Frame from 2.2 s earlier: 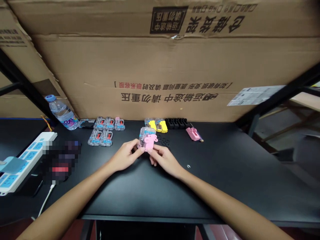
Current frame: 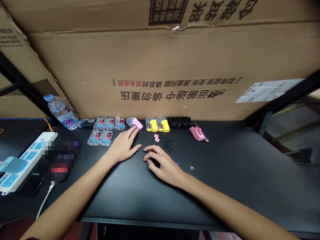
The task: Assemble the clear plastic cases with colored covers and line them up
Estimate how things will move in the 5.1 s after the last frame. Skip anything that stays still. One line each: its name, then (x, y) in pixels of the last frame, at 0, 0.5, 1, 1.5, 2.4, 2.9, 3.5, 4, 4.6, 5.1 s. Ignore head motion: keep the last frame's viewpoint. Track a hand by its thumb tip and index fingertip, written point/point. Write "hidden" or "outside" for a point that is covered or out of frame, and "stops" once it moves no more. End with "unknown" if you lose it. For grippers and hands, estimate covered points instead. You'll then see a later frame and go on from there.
clear plastic case: (119, 123) (119, 123) (119, 123) (125, 140) (134, 146) (132, 146) (131, 145) (130, 138) stops
pink plastic cover: (198, 133) (198, 133) (198, 133) (198, 133) (198, 133) (184, 136) (170, 138) (148, 157) (148, 161) (146, 160)
left hand: (141, 145)/(140, 129) (137, 141)/(138, 129) (132, 138)/(131, 125) (126, 138)/(126, 131) (134, 145)/(136, 142) (128, 142)/(133, 135) (129, 141)/(134, 139) (146, 165)/(147, 146) (147, 166)/(154, 164) (151, 172)/(149, 148)

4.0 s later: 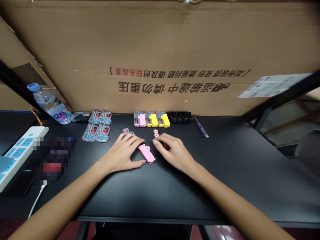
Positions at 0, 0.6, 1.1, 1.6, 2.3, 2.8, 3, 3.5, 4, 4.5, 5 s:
pink plastic cover: (147, 153) (147, 157) (146, 156) (146, 154) (145, 154) (145, 154) (146, 155) (148, 158) (145, 152) (145, 145) (142, 146)
small pink ring: (157, 135) hidden hidden (148, 149) (148, 149) hidden hidden hidden hidden hidden hidden
small pink ring: (155, 131) (155, 131) (155, 131) (155, 131) (155, 131) (155, 131) (155, 131) (155, 131) (155, 131) (155, 136) (154, 140)
left hand: (145, 161)/(147, 142) (146, 163)/(153, 160) (150, 168)/(148, 144) (149, 166)/(148, 144) (149, 166)/(149, 141) (148, 167)/(150, 142) (148, 167)/(151, 142) (150, 170)/(154, 143) (142, 147)/(148, 138) (143, 149)/(144, 134) (146, 155)/(143, 144)
right hand: (155, 141)/(153, 143) (153, 145)/(149, 144) (157, 145)/(148, 144) (148, 149)/(145, 149) (146, 150)/(146, 149) (146, 149)/(146, 148) (146, 149)/(147, 146) (147, 152)/(151, 146) (146, 157)/(144, 153) (154, 143)/(150, 132) (155, 143)/(150, 138)

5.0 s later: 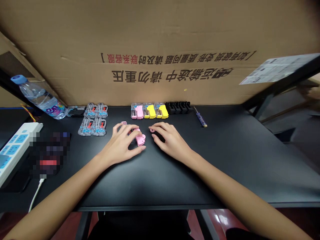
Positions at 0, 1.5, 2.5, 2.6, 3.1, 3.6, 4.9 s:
clear plastic case: (126, 126) (126, 126) (130, 136) (130, 136) (135, 136) (134, 139) (136, 143)
pink plastic cover: (140, 138) (142, 139) (146, 139) (148, 139) (150, 139) (149, 137) (148, 143)
small pink ring: (152, 131) (147, 139) hidden hidden (145, 138) (145, 136) (143, 140)
left hand: (144, 147)/(141, 136) (140, 140)/(139, 126) (134, 145)/(134, 128) (134, 147)/(137, 128) (138, 142)/(139, 123) (136, 150)/(138, 126) (136, 154)/(142, 129)
right hand: (153, 134)/(148, 130) (147, 138)/(145, 137) (149, 140)/(143, 135) (150, 137)/(145, 136) (148, 136)/(148, 132) (150, 139)/(149, 127) (150, 147)/(142, 138)

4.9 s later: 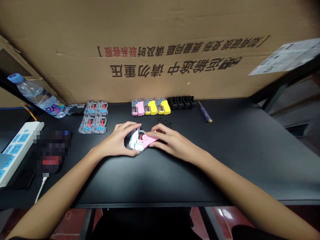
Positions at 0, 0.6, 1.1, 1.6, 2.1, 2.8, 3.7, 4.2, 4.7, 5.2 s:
clear plastic case: (137, 140) (137, 140) (137, 140) (140, 129) (139, 126) (139, 126) (122, 121) (123, 119) (122, 110) (124, 109)
pink plastic cover: (149, 140) (148, 141) (147, 141) (152, 128) (147, 131) (146, 133) (127, 123) (127, 120) (127, 112) (128, 110)
left hand: (137, 152)/(143, 126) (140, 154)/(144, 125) (141, 153)/(144, 126) (139, 133)/(138, 121) (143, 135)/(139, 118) (143, 136)/(135, 112) (125, 126)/(122, 108) (126, 126)/(126, 127) (129, 130)/(127, 115) (128, 126)/(128, 108)
right hand: (152, 144)/(143, 135) (148, 146)/(142, 137) (147, 145)/(143, 137) (152, 132)/(149, 122) (148, 135)/(146, 133) (148, 136)/(148, 139) (148, 138)/(147, 143) (151, 135)/(149, 139) (173, 114)/(172, 103) (177, 114)/(176, 109)

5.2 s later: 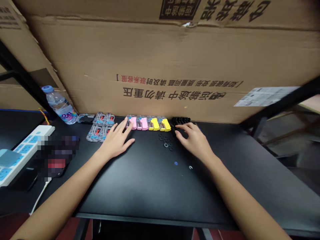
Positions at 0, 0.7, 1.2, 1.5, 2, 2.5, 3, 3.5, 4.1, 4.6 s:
clear plastic case: (105, 133) (113, 133) (126, 140) (128, 140) (127, 133) stops
black plastic cover: (174, 124) (165, 134) (154, 144) (150, 148) (146, 155) (146, 155) (146, 155) (148, 156) (150, 160) (147, 160)
small black ring: hidden hidden hidden hidden hidden hidden (170, 150) (157, 151) (147, 154) hidden
left hand: (132, 138)/(133, 122) (128, 139)/(126, 140) (124, 132)/(126, 131) (126, 134)/(129, 134) (145, 156)/(143, 146) (145, 160)/(145, 149) (144, 161)/(144, 150) (147, 163)/(145, 152) (150, 166)/(147, 155) (151, 167)/(148, 156)
right hand: (176, 132)/(176, 128) (167, 135)/(169, 136) (157, 147)/(153, 140) (154, 150)/(150, 145) (154, 150)/(150, 150) (178, 140)/(185, 147) (170, 152)/(174, 152) (158, 150)/(156, 153) (147, 154)/(147, 153) (146, 153)/(150, 153)

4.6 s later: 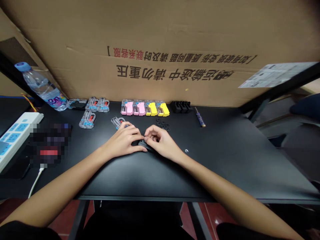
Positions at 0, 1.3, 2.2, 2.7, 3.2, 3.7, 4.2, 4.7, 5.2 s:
black plastic cover: (144, 145) (145, 144) (146, 139) (142, 141) (140, 142) (138, 138) (140, 138) (140, 138) (141, 140)
small black ring: hidden hidden hidden hidden (168, 130) (159, 135) (146, 139) (143, 138) hidden
left hand: (147, 151)/(145, 141) (140, 134)/(137, 132) (135, 133)/(139, 126) (142, 142)/(146, 133) (142, 150)/(146, 138) (142, 147)/(141, 131) (143, 146)/(143, 132) stops
right hand: (143, 139)/(147, 138) (157, 124)/(155, 125) (149, 136)/(145, 131) (156, 125)/(151, 124) (169, 128)/(169, 130) (159, 136)/(158, 135) (146, 138)/(148, 145) (143, 138)/(144, 140) (142, 138)/(145, 142)

